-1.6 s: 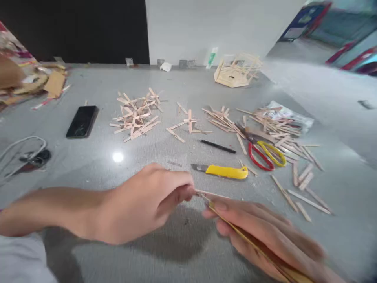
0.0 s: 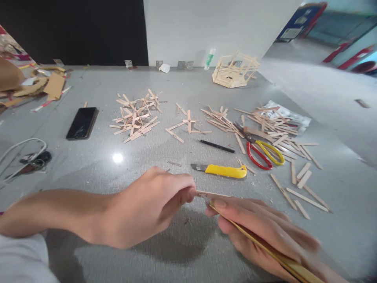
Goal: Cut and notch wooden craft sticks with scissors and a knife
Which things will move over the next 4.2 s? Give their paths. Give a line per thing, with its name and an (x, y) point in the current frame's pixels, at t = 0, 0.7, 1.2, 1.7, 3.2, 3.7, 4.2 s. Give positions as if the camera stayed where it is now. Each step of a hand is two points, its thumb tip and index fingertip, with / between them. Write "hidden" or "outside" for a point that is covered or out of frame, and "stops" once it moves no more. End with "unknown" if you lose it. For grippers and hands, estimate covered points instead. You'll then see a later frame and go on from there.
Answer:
wooden craft stick: (211, 194) (210, 193) (228, 205) (226, 208) (222, 202) (219, 200) (208, 192)
slim gold craft knife: (259, 242) hidden hidden (213, 223) hidden hidden hidden
left hand: (184, 191)/(180, 208) (182, 193)/(183, 212) (200, 218)/(199, 209) (195, 217)/(191, 213) (195, 194)/(187, 213) (187, 197)/(180, 214) (185, 185)/(175, 202)

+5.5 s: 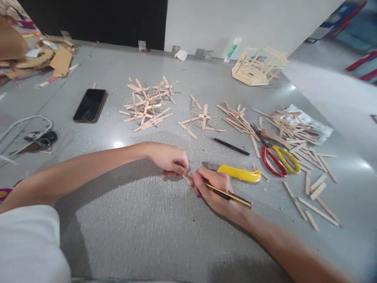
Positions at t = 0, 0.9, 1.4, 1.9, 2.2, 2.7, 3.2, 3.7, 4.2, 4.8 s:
slim gold craft knife: (224, 194) (220, 201) (223, 201) (230, 203) (227, 202) (221, 205) (233, 203) (235, 164) (221, 143) (221, 143)
large yellow utility knife: (235, 172) (235, 172) (235, 172) (235, 172) (235, 172) (235, 172) (235, 172) (235, 172) (244, 173) (278, 159)
right hand: (192, 175)/(196, 190) (192, 178)/(199, 192) (193, 179)/(202, 193) (198, 179)/(200, 193) (195, 179)/(196, 191) (192, 181)/(198, 194) (199, 180)/(200, 193) (237, 152)/(222, 148) (264, 184)/(250, 174) (262, 155)/(269, 151)

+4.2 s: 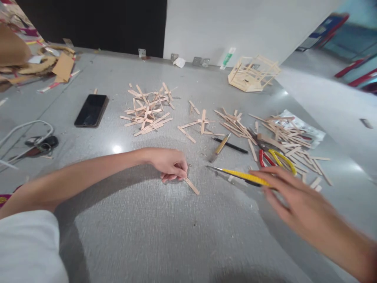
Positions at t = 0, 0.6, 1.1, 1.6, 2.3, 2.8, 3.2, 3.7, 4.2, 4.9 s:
large yellow utility knife: (243, 177) (280, 164) (258, 200) (237, 200) (232, 204) (230, 211) (230, 216) (236, 218) (239, 212) (236, 211)
right hand: (262, 188)/(248, 177) (259, 159)/(266, 155) (208, 182)/(209, 178) (198, 183)/(192, 182) (195, 187)/(192, 185) (197, 186)/(192, 188) (197, 190)/(192, 194) (201, 192)/(192, 193) (201, 188)/(194, 190) (199, 188)/(193, 189)

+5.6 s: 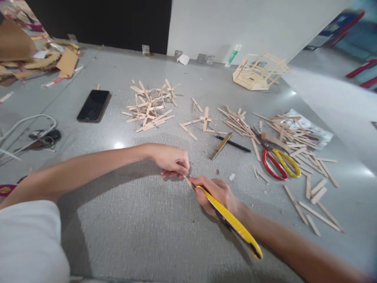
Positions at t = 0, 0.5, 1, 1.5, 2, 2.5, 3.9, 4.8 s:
wooden craft stick: (189, 182) (189, 182) (191, 185) (190, 184) (191, 184) (190, 184) (236, 137) (246, 174)
large yellow utility knife: (229, 216) (228, 215) (233, 214) (235, 211) (235, 209) (233, 208) (208, 224) (231, 206)
left hand: (186, 176)/(177, 179) (187, 176)/(177, 178) (187, 177)/(175, 178) (187, 177)/(177, 179) (188, 177)/(177, 179) (188, 177)/(176, 178) (208, 159)/(199, 165) (219, 179)/(211, 168)
right hand: (197, 188)/(190, 188) (197, 187)/(194, 194) (199, 187)/(192, 189) (200, 187)/(192, 187) (199, 185)/(193, 186) (198, 186)/(192, 186) (206, 205)/(196, 209) (237, 176)/(236, 186)

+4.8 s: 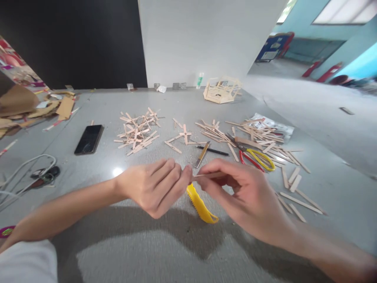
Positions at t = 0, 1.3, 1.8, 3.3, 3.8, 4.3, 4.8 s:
wooden craft stick: (205, 175) (195, 175) (188, 146) (189, 147) (192, 139) (207, 182) (206, 183)
red and yellow handled scissors: (249, 153) (249, 153) (249, 153) hidden (221, 200) (211, 209) (209, 209)
left hand: (188, 183)/(184, 176) (187, 186)/(185, 176) (175, 147)/(171, 165) (171, 150)/(168, 170) (171, 150)/(172, 170) (190, 187)/(186, 206) (194, 187)/(188, 208)
right hand: (197, 177)/(199, 186) (201, 179)/(191, 185) (201, 170)/(199, 167) unknown

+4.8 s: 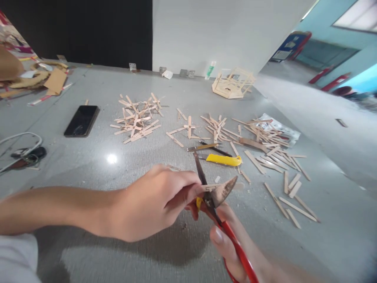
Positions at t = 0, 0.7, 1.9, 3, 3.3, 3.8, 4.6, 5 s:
right hand: (206, 231)/(188, 198) (209, 220)/(196, 222) (204, 210)/(196, 227) (203, 207)/(198, 228) (205, 208)/(202, 230) (202, 211)/(197, 226) (211, 216)/(194, 218) (209, 212)/(194, 220)

